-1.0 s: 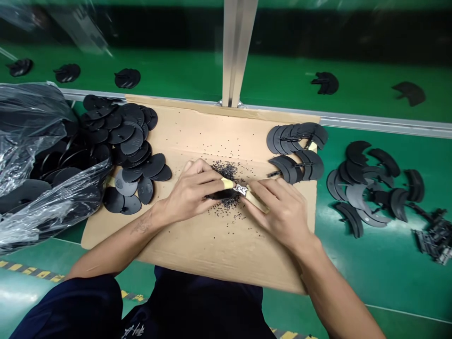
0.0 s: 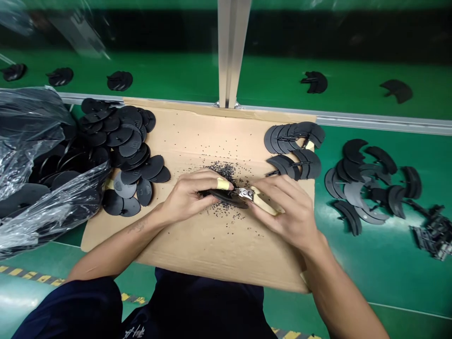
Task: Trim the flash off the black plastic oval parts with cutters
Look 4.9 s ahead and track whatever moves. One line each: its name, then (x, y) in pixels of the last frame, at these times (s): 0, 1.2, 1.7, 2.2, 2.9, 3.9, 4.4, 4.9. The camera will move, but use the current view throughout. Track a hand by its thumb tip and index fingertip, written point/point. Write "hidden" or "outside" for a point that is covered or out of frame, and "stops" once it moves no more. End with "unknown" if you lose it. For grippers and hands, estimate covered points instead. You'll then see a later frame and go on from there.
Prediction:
yellow-handled cutters: (254, 198) (250, 197) (253, 192) (246, 204) (247, 201) (281, 192) (280, 191) (274, 195)
black oval plastic assembly: (227, 198) (230, 200) (177, 78) (176, 87) (155, 85) stops
black crescent plastic part: (315, 81) (315, 81) (315, 81) (315, 81) (312, 89) (260, 196) (260, 201) (251, 199)
black oval plastic disc: hidden hidden hidden hidden hidden (159, 118) (225, 195) (231, 192)
left hand: (224, 192)/(235, 189) (228, 200)/(237, 194) (172, 88)/(176, 81) (194, 104)/(188, 92) (304, 93)/(303, 90) (162, 110)/(171, 113) (240, 195)/(242, 190) (235, 189)/(237, 178)
right hand: (250, 198)/(247, 182) (252, 194)/(247, 184) (254, 190)/(251, 183) (245, 205)/(247, 196) (248, 203)/(251, 195) (263, 187)/(266, 177) (259, 193)/(259, 179) (251, 194)/(255, 184)

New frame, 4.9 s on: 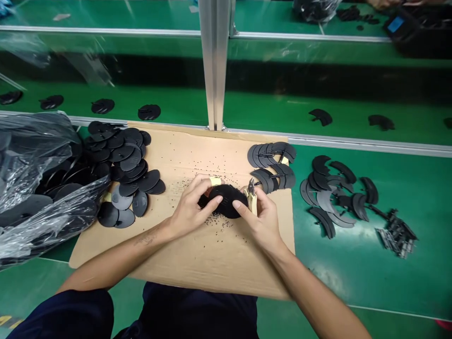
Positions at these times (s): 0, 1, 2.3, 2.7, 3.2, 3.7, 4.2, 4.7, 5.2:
yellow-handled cutters: (252, 199) (246, 218) (237, 204) (236, 204) (237, 205) (235, 210) (243, 214) (256, 209) (239, 202)
black crescent plastic part: (233, 202) (222, 211) (214, 199) (213, 202) (213, 203) (215, 209) (217, 209) (220, 200) (222, 202)
black oval plastic disc: (218, 198) (211, 208) (203, 199) (203, 200) (205, 202) (209, 209) (208, 207) (210, 198) (214, 200)
left hand: (220, 195)/(223, 186) (222, 208)/(229, 199) (218, 203)/(219, 194) (219, 204)/(221, 195) (220, 206)/(221, 199) (216, 207)/(223, 201) (217, 207)/(219, 199) (209, 198)/(221, 189) (211, 197)/(227, 190)
right hand: (233, 198)/(237, 191) (233, 211)/(235, 211) (232, 201)/(229, 193) (231, 203)/(229, 194) (236, 204)/(229, 197) (238, 206)/(232, 200) (231, 210)/(231, 206) (246, 204)/(240, 196) (239, 199)/(232, 192)

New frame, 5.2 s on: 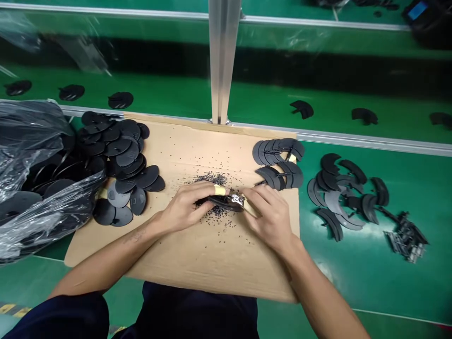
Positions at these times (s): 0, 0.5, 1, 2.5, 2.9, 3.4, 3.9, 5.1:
yellow-handled cutters: (244, 202) (244, 204) (243, 204) (244, 201) (234, 211) (235, 213) (267, 209) (245, 216)
black crescent plastic part: (226, 202) (226, 204) (226, 205) (180, 98) (142, 99) stops
black oval plastic disc: (218, 201) (218, 202) (219, 204) (174, 97) (159, 98) (140, 99) stops
black crescent plastic part: (302, 108) (302, 108) (302, 108) (302, 108) (302, 108) (303, 114) (252, 197) hidden
left hand: (214, 197)/(232, 190) (215, 199)/(231, 192) (212, 198)/(233, 194) (181, 108)/(184, 104) (210, 128)/(207, 128) (298, 117)/(296, 115) (242, 194)/(239, 193) (152, 137)/(136, 134)
right hand: (244, 199)/(237, 192) (245, 197)/(240, 194) (246, 198)/(241, 194) (246, 199)/(242, 192) (243, 209)/(237, 204) (241, 214)/(238, 208) (259, 200)/(256, 193) (240, 211)/(237, 211)

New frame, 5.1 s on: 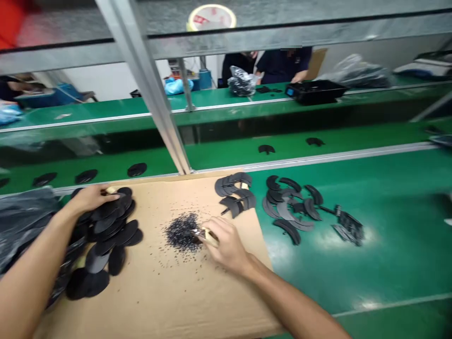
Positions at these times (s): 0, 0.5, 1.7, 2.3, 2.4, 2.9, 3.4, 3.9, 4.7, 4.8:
yellow-handled cutters: (207, 236) (217, 226) (217, 216) (211, 220) (211, 222) (210, 227) (210, 237) (211, 237) (205, 234) (205, 234)
black crescent plastic part: hidden (200, 240) (200, 227) (198, 231) (197, 233) (195, 237) (193, 236) (192, 235) (185, 232) (186, 232)
black oval plastic disc: (109, 201) (176, 213) (183, 221) (184, 226) (184, 230) (185, 234) (187, 237) (182, 237) (178, 234) (178, 234)
left hand: (130, 192)/(117, 193) (172, 212)/(168, 213) (181, 222)/(182, 218) (186, 226)/(184, 206) (186, 227)/(190, 212) (191, 230)/(194, 222) (190, 236)/(196, 230) (191, 237)/(194, 226) (186, 232)/(191, 221) (186, 233)/(192, 221)
right hand: (202, 234)/(200, 234) (199, 234)/(207, 229) (201, 219)/(206, 217) (196, 223)/(201, 222) (194, 225)/(199, 224) (195, 227)/(200, 227) (197, 235)/(201, 236) (196, 235)/(198, 234) (192, 232)/(194, 233) (192, 232)/(194, 233)

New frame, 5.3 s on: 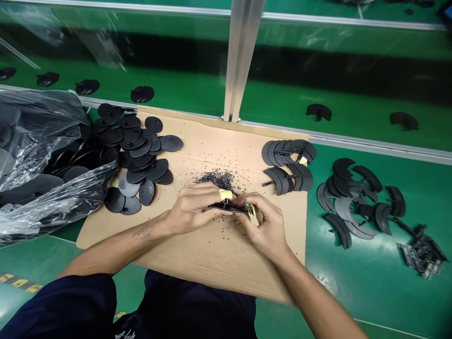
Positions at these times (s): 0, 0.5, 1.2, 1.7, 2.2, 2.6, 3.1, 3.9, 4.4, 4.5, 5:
yellow-handled cutters: (252, 214) (256, 210) (247, 207) (245, 204) (251, 218) (254, 208) (250, 209) (257, 200) (252, 204) (248, 205) (243, 211)
black crescent plastic part: (230, 207) (227, 200) (223, 202) (225, 203) (230, 201) (232, 207) (231, 208) (218, 171) (190, 99) (187, 99) (171, 97)
black oval plastic disc: (220, 205) (215, 197) (214, 201) (218, 202) (221, 198) (221, 202) (222, 205) (209, 169) (185, 98) (182, 97) (169, 97)
left hand: (232, 207)/(241, 198) (228, 203)/(235, 191) (228, 206)/(235, 201) (228, 204)/(234, 198) (227, 201)/(232, 195) (222, 199)/(233, 197) (227, 205)/(233, 201) (210, 167)/(213, 166) (195, 93)/(192, 99) (217, 112)/(213, 118) (300, 119)/(303, 120)
right hand: (237, 206)/(237, 205) (239, 205)/(240, 198) (246, 204)/(237, 196) (249, 199)/(242, 193) (243, 209)/(238, 206) (251, 200)/(244, 192) (251, 201)/(242, 194) (257, 194)/(251, 188) (255, 202)/(248, 192) (253, 205)/(245, 195) (248, 211)/(243, 203)

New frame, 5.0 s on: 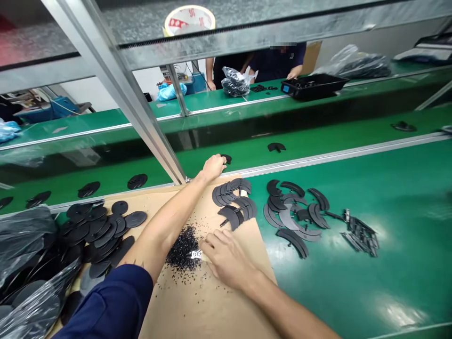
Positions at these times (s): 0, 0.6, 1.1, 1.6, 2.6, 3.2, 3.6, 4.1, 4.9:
yellow-handled cutters: (202, 255) (207, 241) (209, 235) (207, 237) (204, 243) (201, 253) (200, 256) (199, 247) (200, 252)
black crescent plastic part: (225, 159) (163, 252) (168, 247) (166, 248) (157, 249) (146, 253) (147, 256) (147, 249) (147, 251)
black oval plastic disc: (135, 219) (135, 219) (151, 221) (180, 240) (175, 250) (170, 256) (172, 259) (166, 253) (167, 258)
left hand: (225, 165)/(227, 164) (176, 243)/(181, 236) (157, 227)/(153, 209) (181, 238)/(175, 239) (181, 249)/(185, 239) (178, 255)/(178, 241) (176, 256)/(177, 245) (174, 251)/(178, 241) (176, 258)/(182, 246)
right hand: (207, 253)/(200, 247) (193, 238)/(194, 235) (192, 233)/(204, 239) (190, 238)/(196, 239) (187, 245)/(191, 236) (188, 253)/(184, 250) (185, 256)/(184, 253) (192, 246)/(186, 239) (194, 249)/(190, 240)

